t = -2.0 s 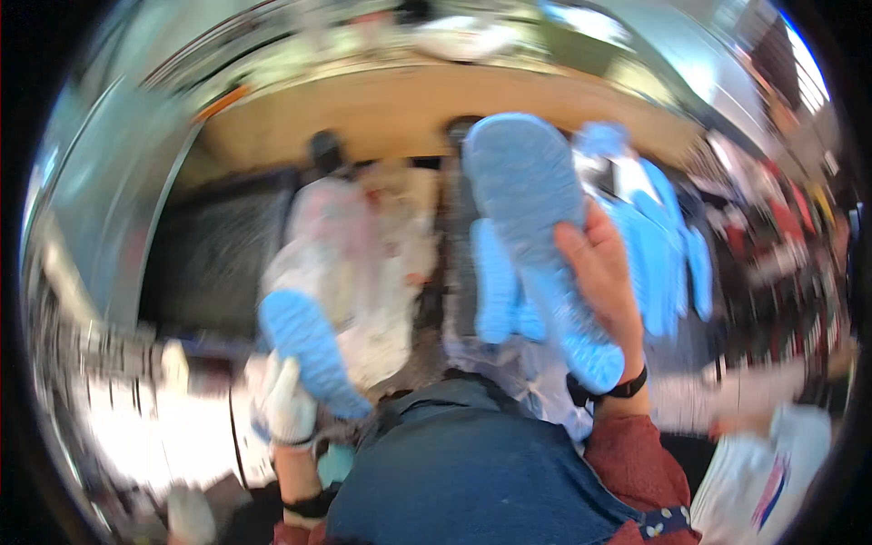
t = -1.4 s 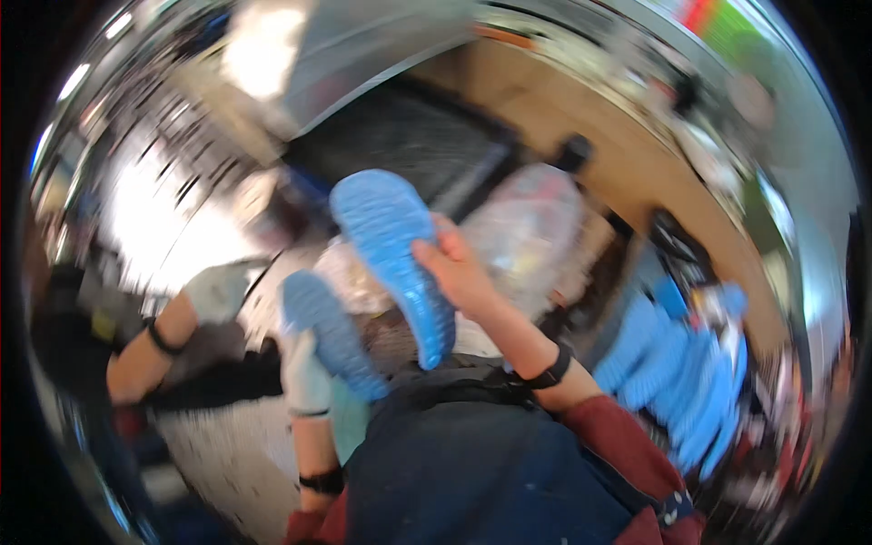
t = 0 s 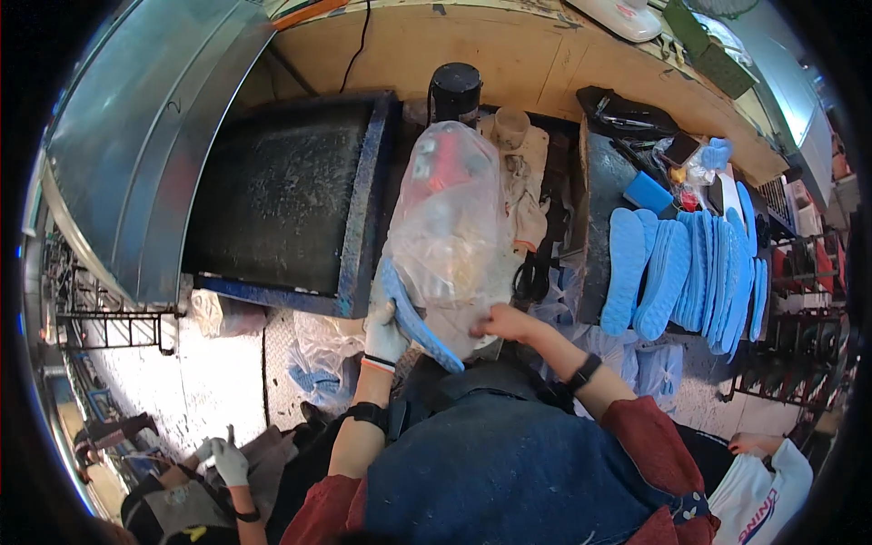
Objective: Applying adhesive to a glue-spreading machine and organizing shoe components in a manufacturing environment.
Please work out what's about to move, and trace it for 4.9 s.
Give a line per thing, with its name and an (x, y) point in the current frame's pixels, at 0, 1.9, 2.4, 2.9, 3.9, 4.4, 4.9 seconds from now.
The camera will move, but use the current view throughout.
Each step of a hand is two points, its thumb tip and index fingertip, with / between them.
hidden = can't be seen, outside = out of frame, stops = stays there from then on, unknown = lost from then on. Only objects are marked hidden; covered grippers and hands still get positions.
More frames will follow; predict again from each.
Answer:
blue foam insole: (413, 324) (419, 308) (289, 277) (236, 315) (318, 112) (272, 267) (330, 250)
translucent plastic bag: (447, 232) (496, 230) (406, 205) (421, 244) (536, 115) (455, 49) (388, 51)
left hand: (385, 303)/(397, 292) (392, 273)/(414, 269) (270, 235)/(278, 242) (249, 234)/(252, 247) (287, 94)/(293, 71) (248, 259)/(257, 244) (315, 233)/(318, 215)
right hand: (473, 332)/(476, 330) (595, 275)/(593, 246) (523, 176)/(512, 189) (399, 317)/(398, 284) (534, 87)/(546, 66) outside outside

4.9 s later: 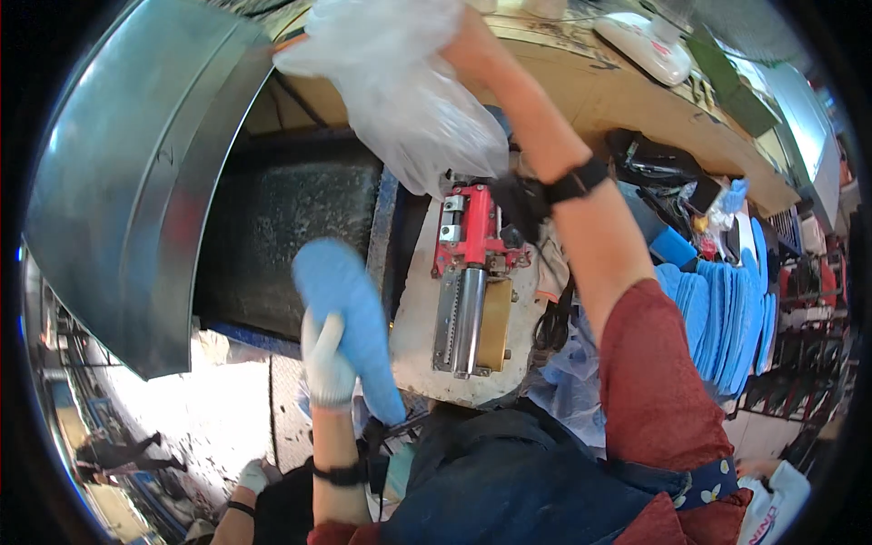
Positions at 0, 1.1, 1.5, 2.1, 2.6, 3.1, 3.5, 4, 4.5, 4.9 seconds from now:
blue foam insole: (354, 324) (527, 137) (530, 102) (493, 145) (385, 293) (353, 388) (367, 402) (367, 401) (350, 417) (370, 411)
translucent plastic bag: (409, 89) (598, 143) (535, 168) (720, 233) (722, 222) stops
left hand: (338, 308)/(339, 284) (531, 118)/(541, 107) (521, 80)/(532, 70) (481, 110)/(487, 86) (346, 279)/(362, 239) (297, 374)/(338, 355) (313, 388)/(343, 372) (313, 389)/(343, 360) (297, 407)/(323, 378) (317, 398)/(341, 373)
right hand: (421, 30)/(414, 10) (667, 126)/(669, 113) (587, 159)/(591, 140) (773, 254)/(770, 257) (754, 226)/(761, 213) (509, 201)/(504, 195) (500, 197)/(497, 195) (553, 206)/(552, 201) (523, 243)/(514, 216) (509, 234)/(502, 212)

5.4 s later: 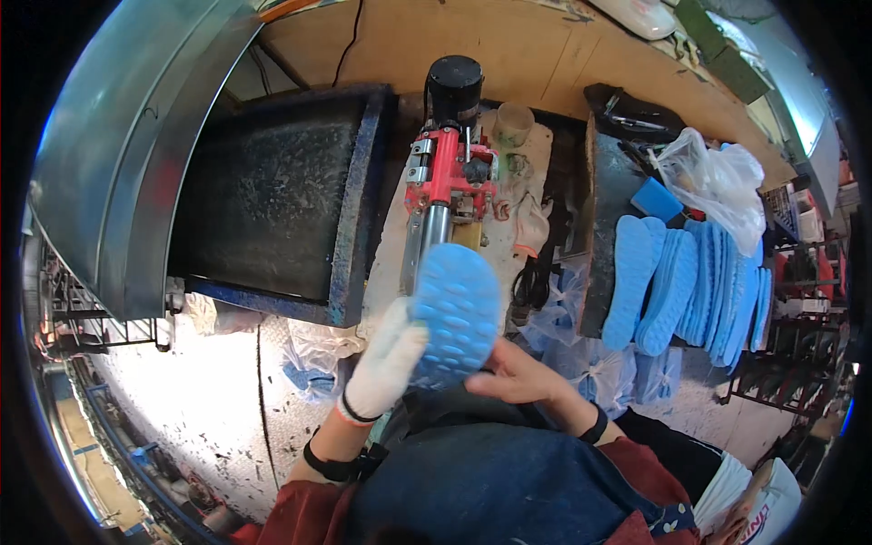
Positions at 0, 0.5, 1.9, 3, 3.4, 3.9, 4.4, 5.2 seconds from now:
blue foam insole: (452, 320) (482, 259) (242, 420) hidden hidden hidden hidden hidden
translucent plastic bag: (714, 181) (714, 181) (714, 181) (714, 181) (714, 181) (716, 180) (780, 155) (470, 469)
left hand: (412, 323)/(428, 300) (288, 317)/(303, 289) (160, 458)/(145, 424) (346, 414)/(345, 409) (340, 382)/(337, 379) (360, 403)/(353, 401) (335, 387)/(334, 386) (433, 447)/(455, 440)
right hand: (474, 363)/(455, 326) (516, 282)/(496, 255) (494, 158)/(497, 150) (515, 288)/(512, 277) (603, 329)/(606, 316) (703, 189)/(702, 186) (800, 165)/(796, 149) (487, 348)/(467, 318)

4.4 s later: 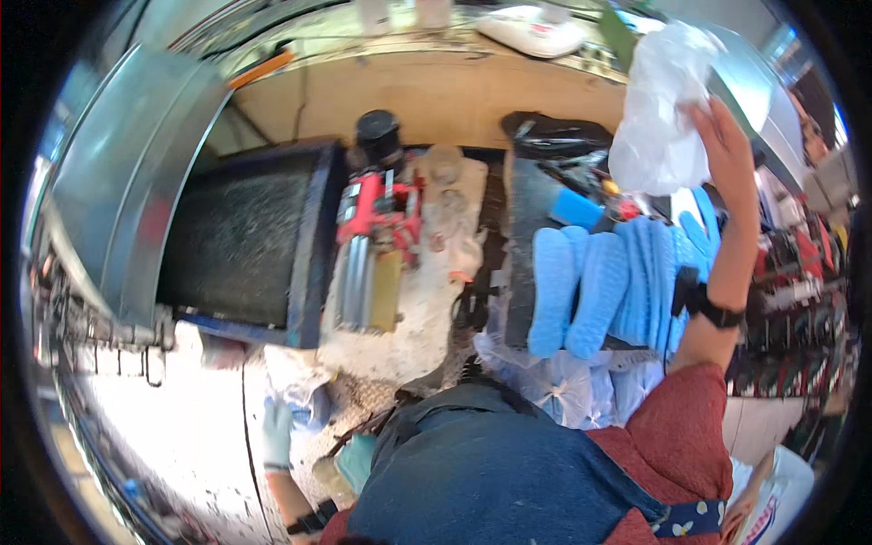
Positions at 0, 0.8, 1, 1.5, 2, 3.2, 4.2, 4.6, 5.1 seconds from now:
translucent plastic bag: (665, 116) (383, 466) (383, 456) (398, 458) (384, 417) (350, 406) (383, 382) (385, 352) (344, 279)
left hand: (287, 411)/(288, 412) (353, 451)/(369, 443) (359, 486)/(372, 484) (358, 493)/(371, 488) (322, 464)/(321, 455) (344, 405)/(357, 387) (355, 434)/(365, 406) (309, 356)/(314, 351) (274, 206)/(282, 205)
right hand: (689, 114)/(684, 102) (368, 349)/(357, 328) (393, 420)/(415, 420) (435, 426)/(432, 417) (443, 415)/(434, 414) (417, 397)/(408, 399) (460, 354)/(455, 356) (456, 302)/(449, 300) (444, 254)/(430, 238)

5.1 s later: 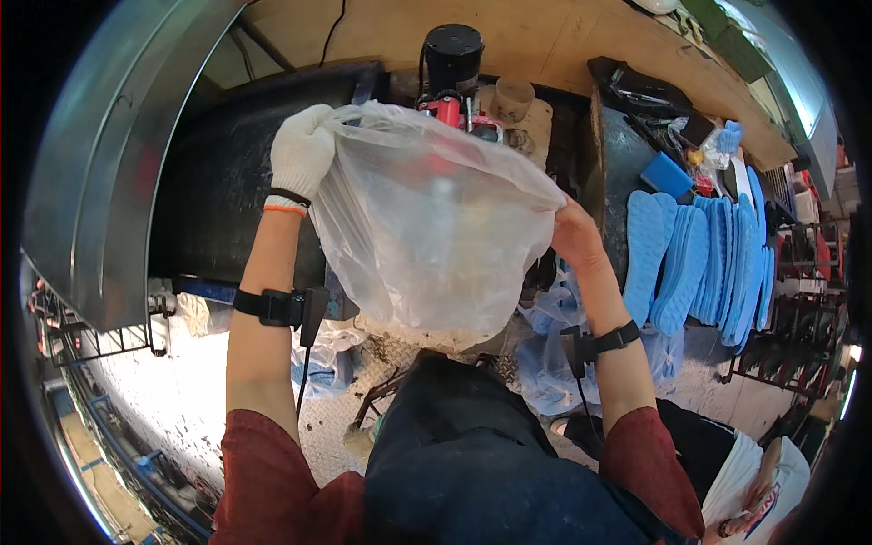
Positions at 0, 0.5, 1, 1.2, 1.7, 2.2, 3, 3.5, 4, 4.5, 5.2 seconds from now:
translucent plastic bag: (433, 225) (451, 199) (449, 201) (455, 213) (447, 190) (454, 214) (448, 209) (442, 215) (438, 215) (461, 207) (461, 207)
left hand: (335, 122)/(345, 122) (376, 102)/(380, 115) (378, 123)/(379, 134) (389, 142)/(384, 149) (402, 94)/(403, 99) (407, 124)/(406, 133) (402, 250)/(422, 233) (424, 281)/(430, 269) (429, 273)/(421, 252) (351, 385)/(369, 377) (420, 438)/(399, 435)
right hand: (558, 205)/(534, 183) (550, 117)/(537, 115) (485, 95)/(488, 97) (494, 128)/(496, 128) (496, 118)/(490, 117) (490, 111)/(493, 116) (495, 182)/(486, 172) (429, 297)/(423, 284) (542, 372)/(533, 369) (586, 385)/(582, 386) (511, 336)/(511, 339)

